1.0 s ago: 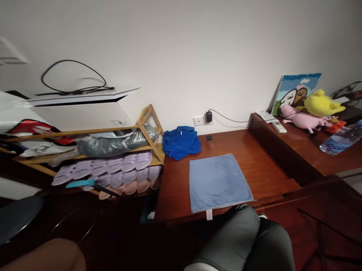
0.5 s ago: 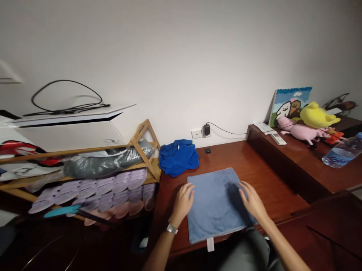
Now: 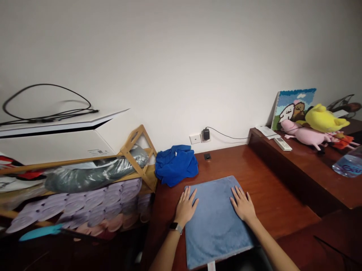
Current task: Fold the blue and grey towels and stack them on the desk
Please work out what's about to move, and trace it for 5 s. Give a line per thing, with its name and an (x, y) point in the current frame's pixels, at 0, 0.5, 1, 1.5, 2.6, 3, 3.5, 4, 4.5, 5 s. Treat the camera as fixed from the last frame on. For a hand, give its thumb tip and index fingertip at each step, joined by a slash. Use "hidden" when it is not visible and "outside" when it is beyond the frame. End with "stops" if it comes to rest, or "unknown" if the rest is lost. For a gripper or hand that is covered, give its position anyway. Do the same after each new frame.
grey-blue towel: (217, 221) (217, 221) (217, 221) (217, 221) (229, 208) (236, 174) (239, 160) stops
long bright blue towel: (176, 167) (176, 167) (176, 167) (176, 167) (176, 167) (176, 167) (176, 167) (176, 168) (170, 163) (182, 169)
left hand: (197, 199)/(196, 189) (204, 193)/(201, 184) (215, 192)/(214, 182) (195, 204)/(193, 194) (177, 203)/(178, 196) (175, 203)/(176, 196) stops
right hand: (232, 197)/(232, 188) (225, 184)/(225, 176) (228, 188)/(227, 179) (230, 195)/(230, 186) (217, 228)/(218, 211) (232, 189)/(232, 180) (235, 172)/(235, 166) (182, 176)/(180, 174) (174, 154)/(173, 147) (184, 184)/(185, 179)

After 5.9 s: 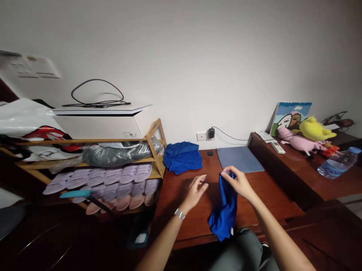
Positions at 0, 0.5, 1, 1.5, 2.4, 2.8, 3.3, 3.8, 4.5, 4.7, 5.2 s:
long bright blue towel: (225, 209) (219, 199) (190, 183) (208, 203) (221, 176) (242, 198) (219, 218) (211, 247) (207, 162) (213, 168) (212, 192)
left hand: (203, 184)/(204, 176) (210, 167)/(210, 166) (170, 155)/(168, 154) (220, 185)/(219, 184) (222, 194)/(221, 193) (187, 204)/(189, 200) (158, 197)/(161, 192) unknown
right hand: (221, 172)/(222, 173) (240, 187)/(237, 183) (266, 190)/(261, 191) (221, 200)/(221, 179) (242, 169)/(232, 158) (263, 176)/(262, 179) (278, 218)/(284, 220) outside (280, 156)/(276, 155) (273, 175)/(268, 172) (268, 205)/(263, 203)

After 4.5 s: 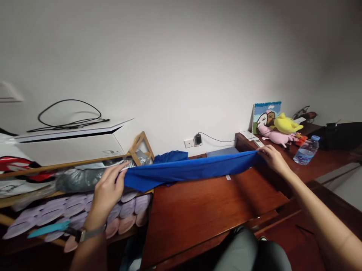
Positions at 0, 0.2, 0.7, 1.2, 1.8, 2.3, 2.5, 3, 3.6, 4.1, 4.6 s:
long bright blue towel: (193, 169) (202, 174) (206, 199) (208, 209) stops
left hand: (126, 172)/(130, 164) (142, 202)/(146, 196) (163, 235)/(166, 231) (159, 241)/(162, 238) (171, 207)/(170, 198) (172, 204)/(170, 194) (171, 205)/(168, 195) stops
right hand: (259, 154)/(256, 153) (257, 172)/(253, 170) (259, 201)/(255, 200) (264, 207)/(261, 205) (236, 192)/(235, 185) (212, 188)/(212, 180) (235, 182)/(236, 175) (235, 177)/(237, 171) (231, 183)/(232, 176) (241, 178)/(243, 173) (201, 192)/(202, 184)

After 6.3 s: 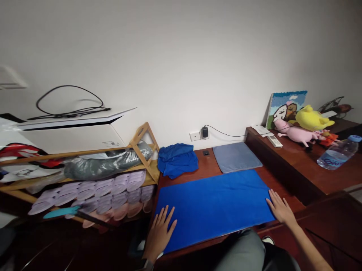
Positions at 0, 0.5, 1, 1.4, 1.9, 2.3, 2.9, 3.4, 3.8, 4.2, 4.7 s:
left hand: (174, 221)/(174, 207) (176, 195)/(175, 186) (176, 194)/(177, 185) (177, 194)/(177, 184) (177, 193)/(177, 184) (177, 193)/(177, 184) (177, 193)/(176, 183) (176, 193)/(176, 183) stops
right hand: (266, 201)/(265, 190) (222, 187)/(222, 177) (247, 180)/(249, 173) (251, 177)/(253, 172) (213, 187)/(214, 177) (251, 177)/(253, 171) (210, 181)/(209, 174) (241, 179)/(242, 172) (253, 177)/(254, 170) stops

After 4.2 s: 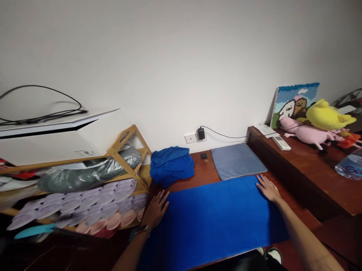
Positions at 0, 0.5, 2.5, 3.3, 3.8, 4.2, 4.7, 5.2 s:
long bright blue towel: (213, 221) (213, 221) (216, 220) (178, 239) (180, 240) (180, 263) outside outside
left hand: (167, 202)/(168, 192) (167, 202)/(168, 192) (279, 230)/(277, 223) outside outside outside outside (145, 265)/(157, 257)
right hand: (257, 183)/(257, 176) (258, 182)/(258, 176) (247, 172)/(248, 169) (154, 204)/(154, 201) (156, 207)/(153, 205) (190, 207)/(187, 207) (250, 216)/(245, 206) (269, 231)/(264, 213)

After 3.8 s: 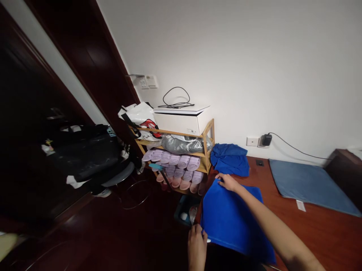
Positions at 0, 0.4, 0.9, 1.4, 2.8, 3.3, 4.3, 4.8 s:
long bright blue towel: (235, 217) (247, 228) (305, 262) outside outside outside (258, 220) (257, 215)
left hand: (201, 231)/(204, 231) (207, 228)/(208, 228) (244, 225)/(243, 225) (249, 209)/(252, 209) (266, 207)/(259, 198) (272, 231)/(274, 237) (222, 222)/(222, 222) (236, 243)/(230, 236)
right hand: (219, 182)/(216, 180) (261, 194)/(257, 193) (357, 230)/(342, 221) outside outside outside (278, 228)/(279, 216) (277, 219)/(274, 207)

